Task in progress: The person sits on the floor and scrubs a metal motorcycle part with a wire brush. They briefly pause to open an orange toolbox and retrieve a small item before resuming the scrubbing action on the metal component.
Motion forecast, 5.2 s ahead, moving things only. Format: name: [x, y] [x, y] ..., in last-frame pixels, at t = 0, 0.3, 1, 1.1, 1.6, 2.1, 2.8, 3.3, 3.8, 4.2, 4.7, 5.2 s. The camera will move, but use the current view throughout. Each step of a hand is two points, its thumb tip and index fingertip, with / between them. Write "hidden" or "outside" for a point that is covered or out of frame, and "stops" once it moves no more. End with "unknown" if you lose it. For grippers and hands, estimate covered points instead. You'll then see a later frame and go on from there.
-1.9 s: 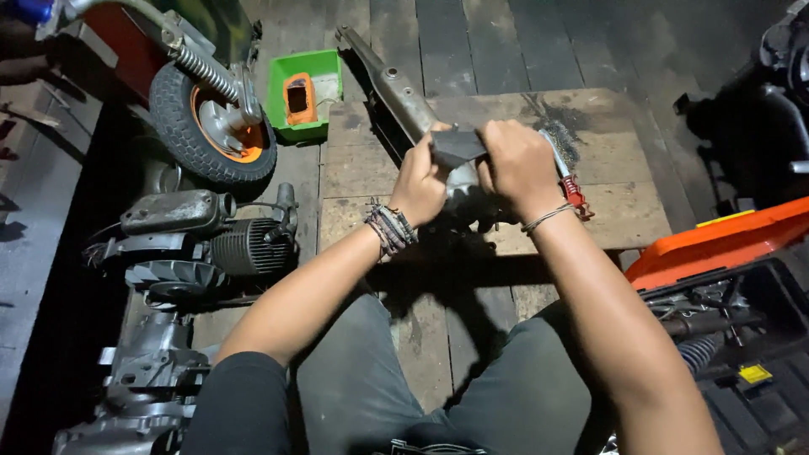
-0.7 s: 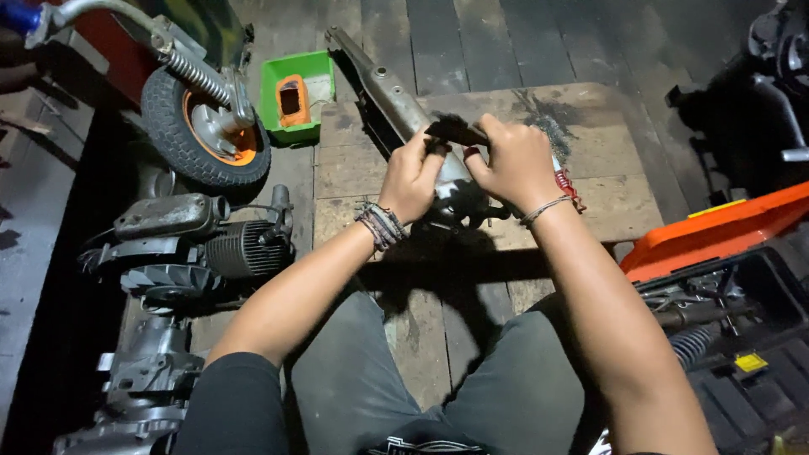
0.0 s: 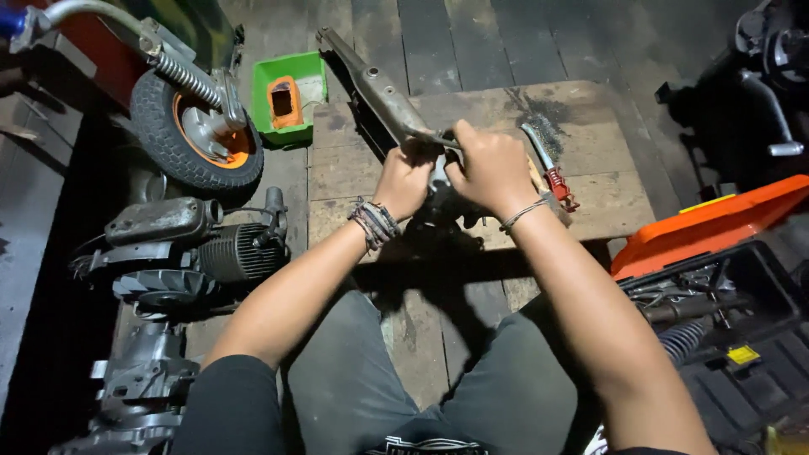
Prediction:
left hand: [429, 162]/[437, 166] [429, 160]/[441, 158] [424, 163]/[438, 159] [438, 155]/[450, 163] [422, 156]/[435, 158] [409, 138]/[425, 137] [415, 151]/[436, 148] [428, 150]/[439, 148] [416, 147]/[437, 127] [421, 135]/[436, 130] [422, 134]/[430, 123] [428, 147]/[442, 130]
right hand: [454, 167]/[462, 145] [456, 167]/[464, 146] [463, 170]/[468, 146] [459, 174]/[468, 152] [462, 170]/[451, 133] [466, 166]/[458, 130] [461, 168]/[453, 133] [464, 162]/[449, 124] [466, 158]/[449, 112] [472, 156]/[454, 117] [470, 153]/[453, 133] [476, 154]/[467, 141]

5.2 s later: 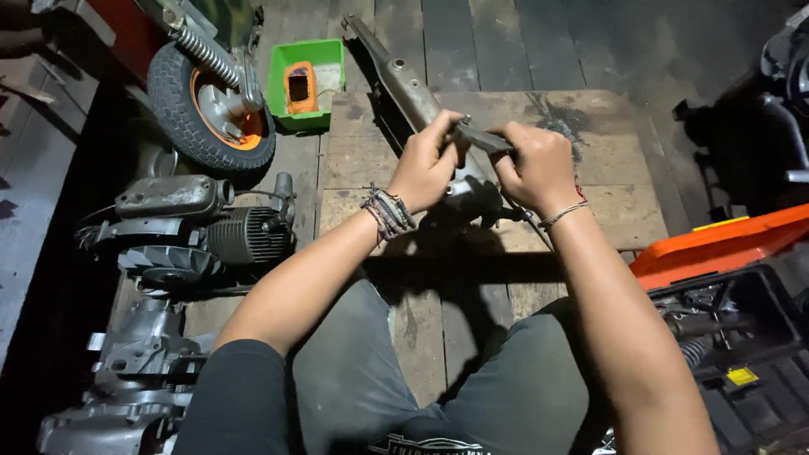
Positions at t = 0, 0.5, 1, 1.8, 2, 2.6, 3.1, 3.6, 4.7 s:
dark flat metal scraper: [488, 140] [492, 135] [475, 148] [491, 142] [475, 147] [505, 131] [524, 105] [507, 114] [507, 106]
small metal bracket with stud: [460, 124] [455, 125] [464, 138] [463, 134] [458, 149] [443, 111] [449, 122] [468, 132] [449, 123]
left hand: [457, 143]/[473, 126] [461, 141]/[466, 127] [470, 149]/[477, 138] [454, 147]/[472, 141] [463, 158]/[471, 158] [444, 123]/[454, 115] [450, 116]/[449, 108] [471, 138]/[473, 123] [445, 121]/[456, 114]
right hand: [502, 154]/[494, 140] [505, 155]/[510, 149] [489, 165]/[491, 154] [499, 159]/[501, 154] [486, 166]/[486, 158] [511, 153]/[507, 149] [509, 125]/[505, 141] [478, 132]/[485, 124] [517, 121]/[511, 111]

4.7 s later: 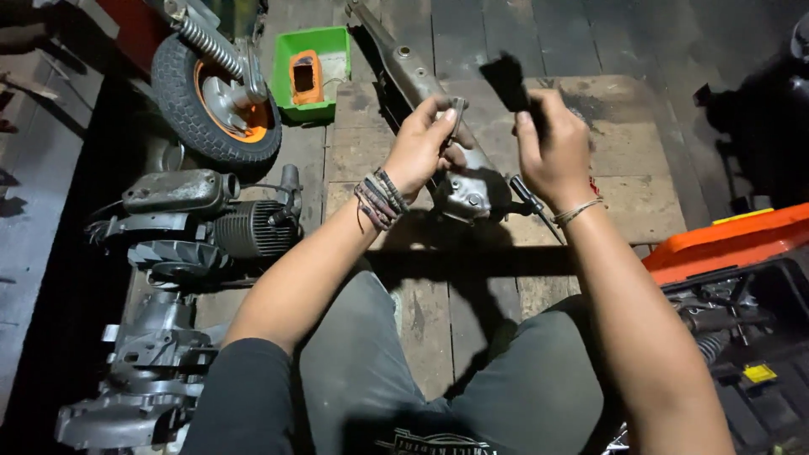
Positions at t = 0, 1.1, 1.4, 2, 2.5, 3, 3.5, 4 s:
dark flat metal scraper: [516, 96] [507, 95] [474, 113] [475, 111] [472, 109] [470, 109] [475, 109] [465, 114]
small metal bracket with stud: [455, 115] [462, 109] [465, 137] [452, 122] [450, 118] [459, 131] [451, 116] [456, 133]
left hand: [450, 113]/[462, 105] [458, 121]/[466, 108] [473, 149]/[479, 136] [457, 137]/[469, 127] [455, 139]/[467, 123] [464, 145]/[473, 137] [453, 127]/[463, 112] [464, 144]/[468, 154]
right hand: [526, 112]/[519, 101] [518, 126]/[513, 95] [494, 140]/[484, 111] [492, 127]/[482, 109] [496, 123]/[484, 109] [492, 126]/[482, 110] [498, 123]/[483, 110] [488, 126]/[481, 109]

